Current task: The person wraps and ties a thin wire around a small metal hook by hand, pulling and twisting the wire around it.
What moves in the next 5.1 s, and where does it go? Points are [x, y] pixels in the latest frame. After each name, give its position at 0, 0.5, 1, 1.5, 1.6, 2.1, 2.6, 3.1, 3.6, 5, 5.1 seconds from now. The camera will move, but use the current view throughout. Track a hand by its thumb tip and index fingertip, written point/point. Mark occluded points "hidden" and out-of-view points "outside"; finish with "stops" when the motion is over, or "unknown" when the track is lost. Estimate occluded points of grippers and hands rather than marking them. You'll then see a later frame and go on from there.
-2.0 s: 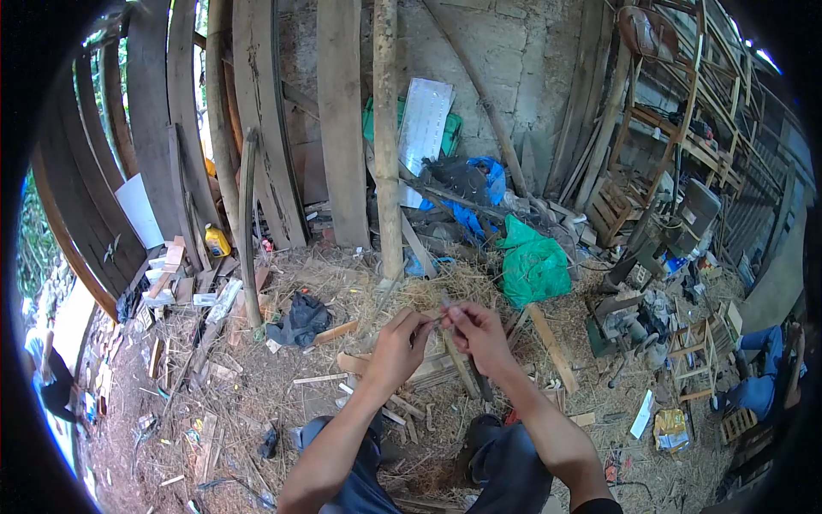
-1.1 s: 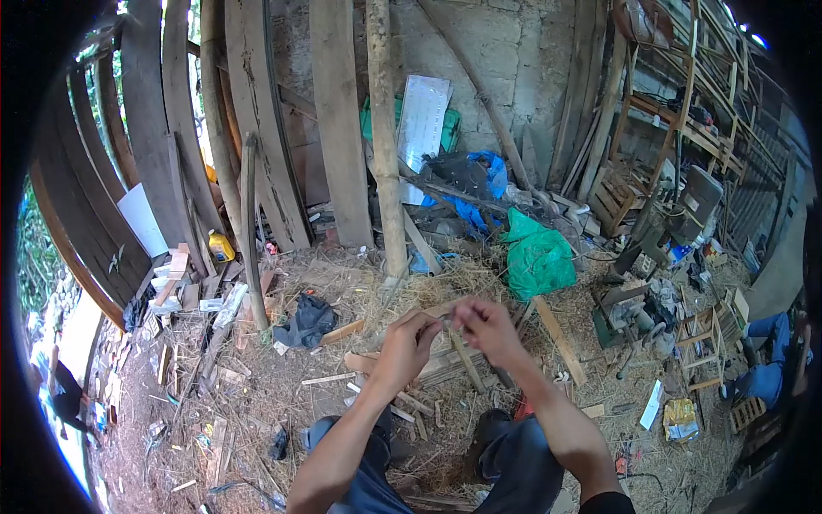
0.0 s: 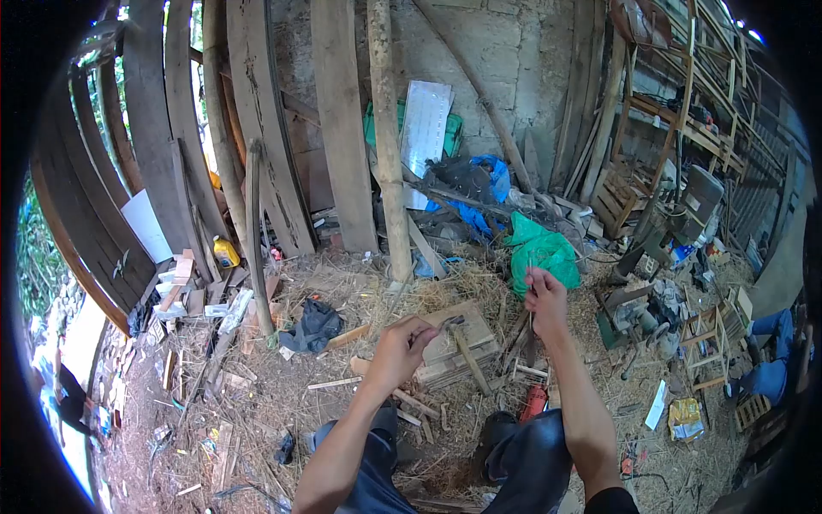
long dark metal hand tool: [532, 329] [480, 334] [475, 328] [491, 314] [493, 314] [520, 311] [487, 342] [508, 339] [501, 347] [491, 351] [511, 339]
small metal hook: [439, 330] [421, 316] hidden hidden hidden [418, 318] [451, 321] [450, 330] [439, 328] stops
thin wire: [485, 302] [437, 320] [412, 314] [416, 303] [429, 306] [465, 297] [459, 317] [470, 312] [462, 315] [459, 314] [470, 306]
left hand: [434, 336]/[431, 332] [421, 305]/[424, 304] [370, 288]/[374, 288] [356, 300]/[350, 290] [372, 304]/[369, 294] [415, 317]/[417, 312] [445, 323]/[449, 320] [448, 336]/[449, 335] [438, 331]/[439, 333] [443, 328]/[441, 324] [440, 331]/[437, 327]
right hand: [534, 270]/[527, 271] [455, 322]/[457, 322] [461, 331]/[463, 324] [486, 312]/[483, 303] [486, 312]/[484, 303] [512, 289]/[516, 268] [466, 309]/[457, 299] [486, 301]/[483, 301] [485, 301]/[481, 303] [472, 304]/[467, 306] [500, 289]/[494, 292]

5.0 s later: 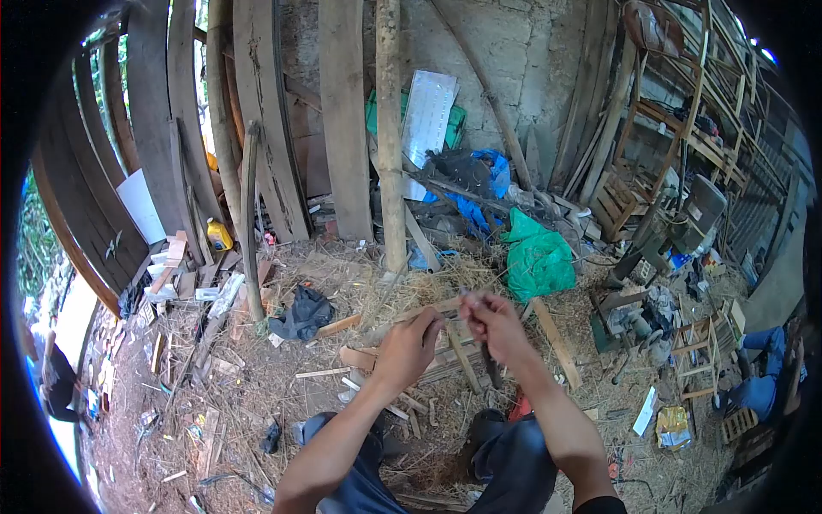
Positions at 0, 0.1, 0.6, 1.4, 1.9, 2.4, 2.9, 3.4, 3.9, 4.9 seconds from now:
long dark metal hand tool: [485, 350] [507, 338] [500, 346] [490, 346] [514, 338] [508, 340] [493, 352] [486, 353] [497, 352] [511, 344]
small metal hook: [443, 320] [438, 321] [445, 324] [444, 320] [446, 330] [445, 331] [454, 324] [444, 324] [443, 329] [418, 313]
thin wire: [455, 310] [467, 302] [463, 311] [458, 311] [475, 307] [471, 310] [461, 316] [452, 320] [460, 317] [455, 302]
left hand: [438, 323]/[436, 319] [434, 327]/[432, 322] [440, 326]/[439, 326] [437, 323]/[439, 325] [442, 333]/[443, 336] [442, 335]/[442, 344] [447, 329]/[447, 325] [440, 330]/[443, 325] [439, 334]/[438, 332] [419, 317]/[415, 316]
right hand: [469, 300]/[463, 302] [498, 286]/[491, 289] [485, 296]/[480, 299] [474, 301]/[466, 295] [507, 282]/[500, 285] [502, 285]/[497, 290] [470, 307]/[466, 314] [457, 316]/[455, 323] [482, 302]/[476, 305] [496, 294]/[491, 288]

